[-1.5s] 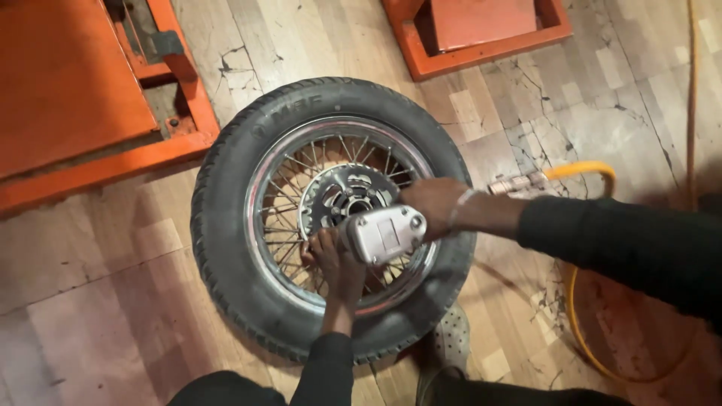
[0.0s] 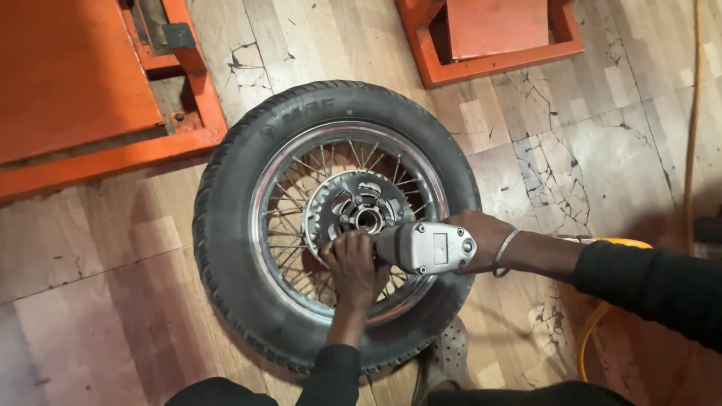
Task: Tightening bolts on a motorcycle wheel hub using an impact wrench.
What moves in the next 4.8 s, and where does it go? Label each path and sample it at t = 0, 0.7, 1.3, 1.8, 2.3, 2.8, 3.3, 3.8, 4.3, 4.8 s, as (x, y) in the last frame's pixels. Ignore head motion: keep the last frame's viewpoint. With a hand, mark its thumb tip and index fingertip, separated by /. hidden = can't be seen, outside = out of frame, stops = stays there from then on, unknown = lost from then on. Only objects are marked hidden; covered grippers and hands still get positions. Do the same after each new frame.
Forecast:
silver pneumatic impact wrench: (431, 248) (427, 239) (445, 204) (441, 224) (452, 225) (439, 174) (440, 193) (432, 184) (416, 177) (408, 178)
left hand: (388, 263)/(369, 238) (375, 250)/(372, 233) (402, 244)/(390, 218) (398, 238)/(385, 216) (401, 237)/(393, 217) (384, 208)/(373, 188) (391, 221)/(375, 187) (387, 202)/(374, 184) (369, 207)/(350, 186) (370, 207)/(348, 189)
right hand: (450, 267)/(444, 243) (450, 264)/(446, 243) (462, 236)/(452, 218) (469, 236)/(466, 213) (470, 236)/(465, 218) (454, 205)/(452, 193) (460, 207)/(460, 189) (461, 201)/(456, 185) (437, 196)/(430, 180) (434, 197)/(429, 176)

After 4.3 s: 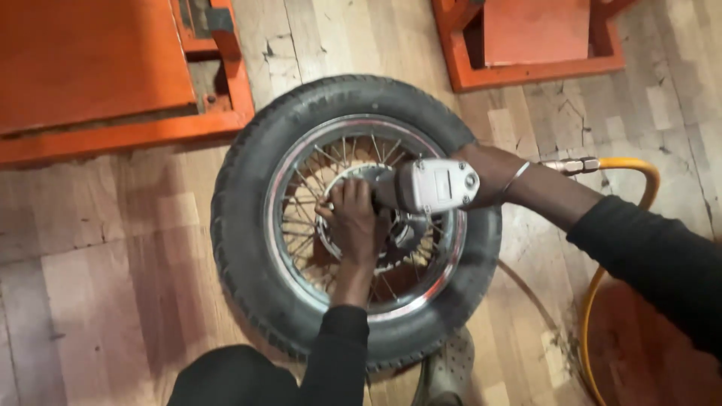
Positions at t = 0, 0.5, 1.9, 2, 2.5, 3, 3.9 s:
silver pneumatic impact wrench: (434, 186) (427, 186) (412, 211) (416, 209) (407, 217) (407, 236) (512, 343)
left hand: (387, 212)/(370, 190) (387, 211)/(368, 192) (363, 238)/(373, 210) (360, 239)/(372, 213) (364, 238)/(368, 214) (374, 253)/(372, 240) (440, 302)/(470, 280)
right hand: (453, 206)/(448, 190) (450, 207)/(447, 187) (431, 245)/(429, 219) (426, 245)/(420, 222) (430, 243)/(424, 225) (432, 267)/(430, 239) (532, 358)/(516, 298)

